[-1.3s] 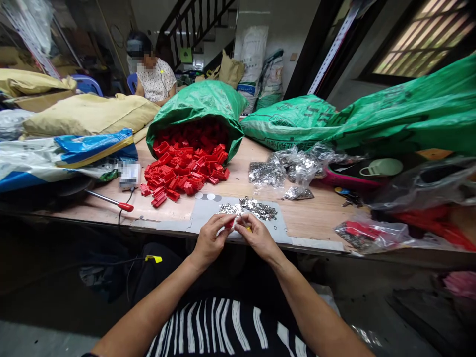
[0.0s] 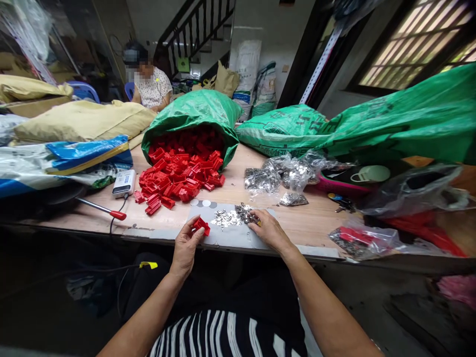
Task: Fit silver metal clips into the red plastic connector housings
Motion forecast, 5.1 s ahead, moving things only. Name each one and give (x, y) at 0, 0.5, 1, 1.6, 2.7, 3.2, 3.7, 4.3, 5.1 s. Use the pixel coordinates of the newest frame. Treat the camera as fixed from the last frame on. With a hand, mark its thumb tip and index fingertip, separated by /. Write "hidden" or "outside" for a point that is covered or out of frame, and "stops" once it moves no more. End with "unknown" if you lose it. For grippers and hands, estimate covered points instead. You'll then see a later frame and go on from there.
small clump of silver metal clips: (251, 217) (247, 227) (245, 229) (242, 232) stops
right hand: (252, 223)/(247, 215) (249, 230)/(245, 225) (246, 231)/(241, 227) (247, 229)/(244, 228) (255, 230)/(252, 229) (248, 228)/(246, 229) (256, 230)/(253, 230) (253, 227)/(252, 229) (253, 225)/(251, 225)

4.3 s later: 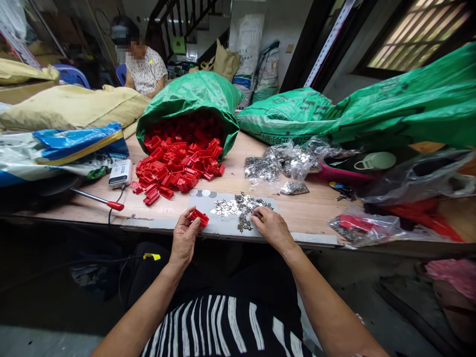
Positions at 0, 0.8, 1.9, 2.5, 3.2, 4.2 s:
small yellow-handled screwdriver: hidden hidden hidden (265, 217) (275, 221) (271, 225)
right hand: (253, 216)/(252, 218) (253, 214)/(251, 214) (251, 211)/(246, 210) (259, 219)/(256, 217) (268, 222)/(264, 220) (265, 224)/(263, 222)

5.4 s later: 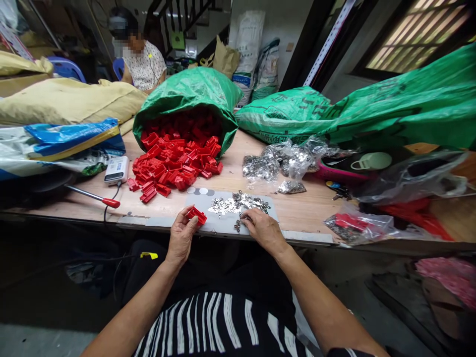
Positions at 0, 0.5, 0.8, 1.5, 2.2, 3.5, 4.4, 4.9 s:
small yellow-handled screwdriver: hidden hidden hidden hidden (253, 219) hidden (258, 217) (271, 211)
small clump of silver metal clips: (239, 224) (237, 225) (237, 222) (240, 218) (247, 213) hidden hidden hidden
right hand: (244, 219)/(242, 220) (239, 226)/(231, 222) (238, 222)/(234, 222) (242, 221)/(237, 219) (246, 217)/(245, 220) (248, 218)/(249, 219) (252, 218)/(250, 218) (262, 211)/(260, 211)

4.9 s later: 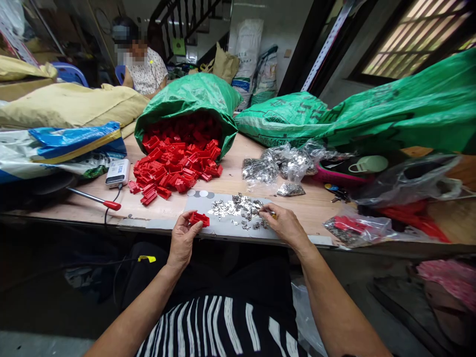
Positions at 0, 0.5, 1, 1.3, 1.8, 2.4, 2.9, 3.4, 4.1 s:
red plastic connector housing: (199, 219) (213, 231) (213, 235) (215, 236) (216, 244) (219, 249) (202, 234) (201, 231) (204, 229)
small yellow-handled screwdriver: (271, 213) (236, 227) (232, 231) (240, 230) (234, 235) (232, 241) (237, 222) (232, 223) (223, 225)
left hand: (202, 221)/(195, 211) (218, 236)/(212, 223) (217, 241)/(213, 225) (218, 244)/(214, 228) (221, 250)/(219, 233) (222, 258)/(219, 241) (205, 236)/(198, 228) (204, 235)/(198, 226) (202, 230)/(200, 214)
right hand: (261, 213)/(259, 214) (229, 228)/(228, 229) (224, 231)/(220, 234) (226, 231)/(229, 231) (221, 241)/(229, 239) (225, 251)/(228, 243) (227, 223)/(227, 223) (222, 216)/(222, 217) (215, 228)/(215, 233)

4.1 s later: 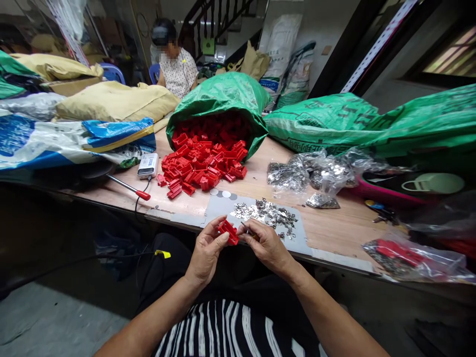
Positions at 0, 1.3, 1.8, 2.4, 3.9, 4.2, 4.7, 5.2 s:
red plastic connector housing: (228, 232) (222, 223) (224, 224) (224, 224) (225, 225) (225, 224) (225, 230) (229, 239)
small yellow-handled screwdriver: (249, 231) (242, 229) (235, 232) (233, 230) (236, 233) (236, 232) (249, 233) (245, 242)
left hand: (228, 233)/(225, 216) (229, 229)/(228, 216) (229, 230)/(233, 215) (227, 229)/(232, 217) (226, 232)/(233, 218) (227, 231)/(233, 218) (231, 237)/(231, 225) (224, 230)/(225, 234)
right hand: (240, 233)/(239, 238) (241, 231)/(234, 226) (238, 230)/(232, 229) (236, 229)/(233, 231) (239, 232)/(234, 234) (237, 233)/(232, 235) (248, 234)/(241, 231) (239, 245)/(229, 229)

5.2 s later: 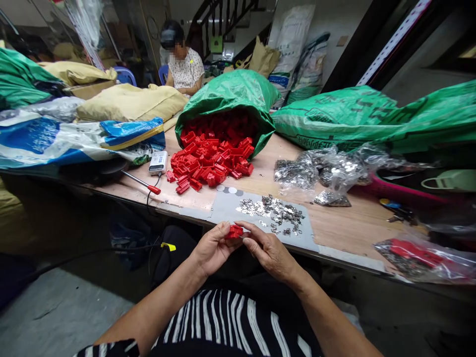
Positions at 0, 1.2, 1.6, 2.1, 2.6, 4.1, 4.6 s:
red plastic connector housing: (234, 232) (230, 226) (230, 224) (229, 226) (230, 224) (239, 246) hidden
small yellow-handled screwdriver: (250, 235) (241, 232) (242, 231) (239, 231) (248, 229) (275, 229) hidden
left hand: (230, 223)/(230, 227) (235, 232)/(236, 220) (236, 231)/(237, 219) (236, 233)/(237, 222) (237, 232)/(235, 220) (240, 236)/(234, 243) (241, 247)/(239, 241)
right hand: (244, 238)/(235, 223) (243, 232)/(240, 232) (242, 232)/(240, 232) (242, 229)/(241, 232) (246, 227)/(243, 228) (274, 223)/(265, 219) (266, 223)/(262, 219)

